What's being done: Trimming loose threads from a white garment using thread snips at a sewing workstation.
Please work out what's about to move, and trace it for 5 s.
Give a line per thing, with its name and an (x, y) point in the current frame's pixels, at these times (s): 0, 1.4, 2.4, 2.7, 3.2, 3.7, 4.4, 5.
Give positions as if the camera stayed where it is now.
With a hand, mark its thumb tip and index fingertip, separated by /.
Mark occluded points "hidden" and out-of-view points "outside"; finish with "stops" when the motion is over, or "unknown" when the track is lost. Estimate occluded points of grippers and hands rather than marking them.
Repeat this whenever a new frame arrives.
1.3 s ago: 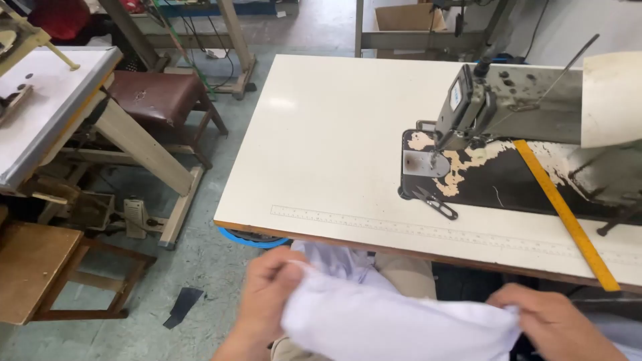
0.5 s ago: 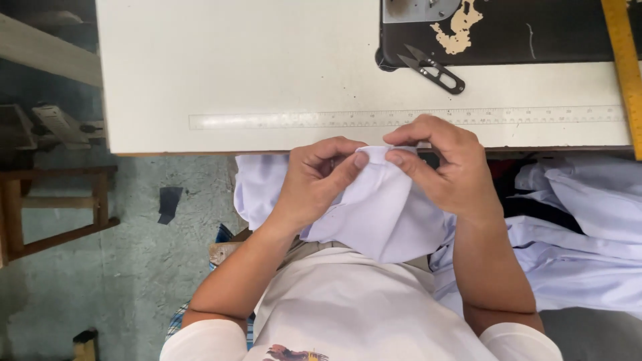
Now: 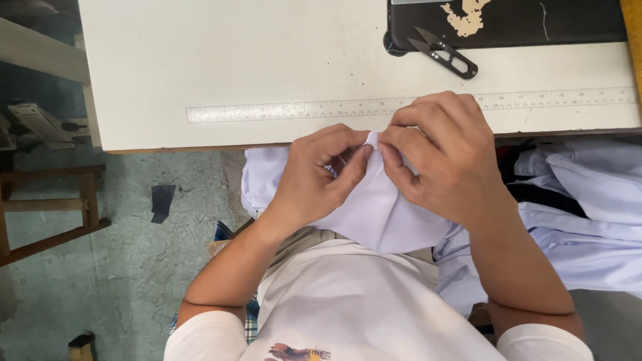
white garment: (371, 206) (368, 209) (361, 216) (359, 220) (357, 219) (374, 212) (372, 217) (375, 208)
left hand: (367, 150)/(378, 147) (365, 157)/(363, 159) (359, 189)/(360, 192) (359, 187)/(370, 201) (355, 184)/(352, 209) (353, 179)/(360, 205) (366, 192)/(363, 212) (345, 183)/(346, 216)
right hand: (385, 131)/(390, 140) (380, 143)/(380, 145) (387, 167)/(387, 179) (376, 193)/(387, 185) (382, 187)/(388, 187) (436, 186)/(435, 184) (381, 188)/(382, 182) (374, 210)/(401, 159)

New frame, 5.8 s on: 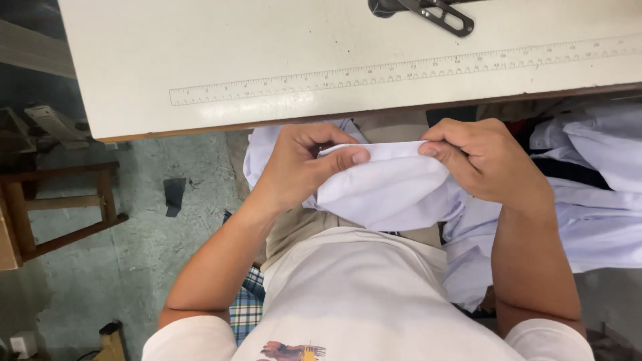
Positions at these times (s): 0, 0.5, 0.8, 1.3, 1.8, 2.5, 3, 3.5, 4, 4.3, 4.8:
white garment: (376, 186) (370, 183) (354, 186) (339, 201) (356, 199) (360, 165) (352, 168) (377, 173) (365, 169) (347, 168) (355, 161)
left hand: (364, 154)/(360, 157) (357, 131)/(364, 142) (358, 145)/(368, 148) (316, 203)/(329, 201) (308, 203)/(324, 161) (309, 114)/(312, 103) (292, 106)/(294, 101) (342, 123)/(343, 129) (338, 150)/(327, 162) (331, 159)/(308, 185) (347, 179)/(324, 200)
right hand: (427, 146)/(423, 151) (379, 157)/(380, 115) (368, 142)/(370, 138) (399, 170)/(401, 167) (430, 175)/(434, 176) (432, 122)/(432, 116) (426, 143)/(419, 131) (451, 145)/(455, 117) (389, 158)/(408, 159) (348, 163)/(353, 158) (382, 184)/(381, 189)

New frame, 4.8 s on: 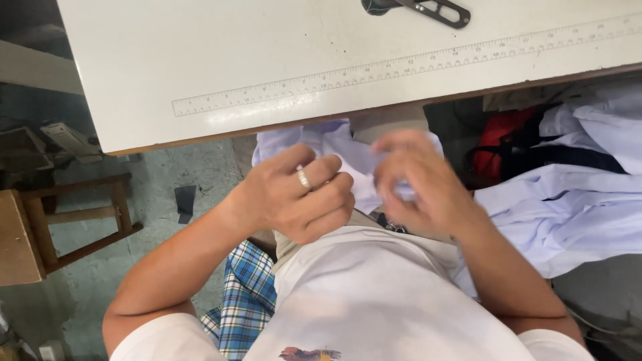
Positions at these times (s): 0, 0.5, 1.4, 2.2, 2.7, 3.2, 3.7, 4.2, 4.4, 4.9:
white garment: (356, 165) (366, 181) (361, 176) (367, 168) (364, 178) (355, 183) (355, 185) (387, 163) (383, 157) (360, 145)
left hand: (349, 184)/(328, 205) (331, 174)/(344, 163) (359, 165)/(364, 170) (355, 169)/(366, 172) (334, 186)/(345, 187) (327, 168)/(336, 166) (359, 148)/(362, 148) (365, 157)/(363, 168) (363, 159)/(361, 172) (378, 163)/(373, 180)
right hand: (386, 186)/(385, 192) (400, 154)/(391, 156) (385, 177)/(389, 170) (408, 170)/(413, 179) (402, 192)/(393, 179) (387, 173)/(375, 166) (395, 157)/(395, 153) (420, 194)/(442, 145) (392, 177)/(397, 171) (429, 191)/(430, 194)

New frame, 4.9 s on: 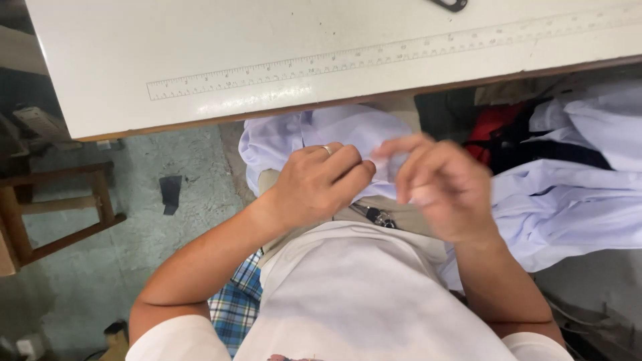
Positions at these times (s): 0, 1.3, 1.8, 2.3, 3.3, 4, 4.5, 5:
white garment: (346, 138) (361, 147) (361, 156) (336, 171) (322, 172) (298, 158) (281, 153) (320, 177)
left hand: (364, 158)/(359, 175) (365, 160)/(359, 164) (347, 157)/(348, 164) (302, 162)/(315, 142) (331, 156)/(333, 177) (361, 182)/(367, 192) (353, 209)/(365, 199) (337, 178)/(346, 176)
right hand: (416, 188)/(416, 191) (387, 172)/(386, 151) (386, 174)/(392, 179) (381, 169)/(375, 155) (360, 183)/(367, 176) (404, 187)/(401, 187) (388, 187)/(362, 152) (390, 173)/(384, 153)

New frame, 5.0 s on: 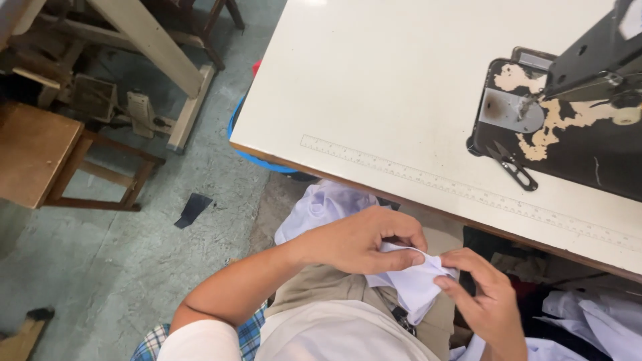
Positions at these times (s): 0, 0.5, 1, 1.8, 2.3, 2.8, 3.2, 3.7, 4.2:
white garment: (386, 256) (376, 263) (350, 244) (454, 318) (425, 284) (421, 282) (429, 279) (434, 291) (437, 276)
left hand: (421, 259)/(421, 263) (404, 257)/(399, 253) (329, 232)/(330, 229) (436, 235)/(438, 233) (409, 229)/(396, 241) (411, 235)/(392, 244) (410, 232)/(388, 243) (428, 253)/(398, 260) (416, 216)/(444, 229)
right hand: (436, 280)/(437, 263) (412, 270)/(414, 253) (372, 238)/(370, 234) (602, 324)/outside (470, 295)/(495, 266) (475, 270)/(475, 272) (472, 279)/(477, 281) (444, 254)/(447, 261) (409, 293)/(464, 276)

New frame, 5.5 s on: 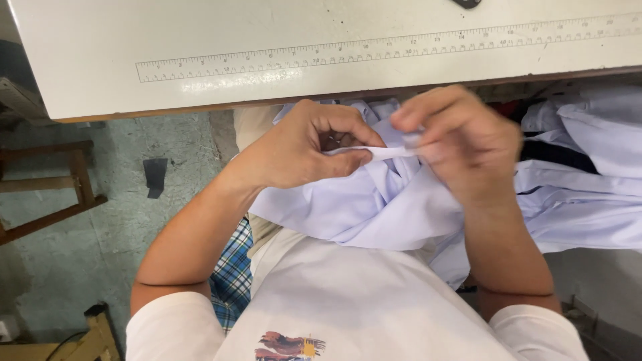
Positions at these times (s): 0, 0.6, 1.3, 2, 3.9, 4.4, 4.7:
white garment: (376, 191) (374, 199) (382, 191) (366, 185) (295, 212) (269, 246) (266, 238)
left hand: (371, 159)/(384, 152) (338, 179)/(369, 182) (362, 149)/(341, 174) (345, 168)/(333, 172) (350, 139)/(360, 131) (305, 208)/(292, 211) (309, 183)/(299, 172)
right hand: (422, 142)/(420, 141) (413, 162)/(388, 158) (403, 182)/(437, 164) (431, 157)/(434, 167) unknown

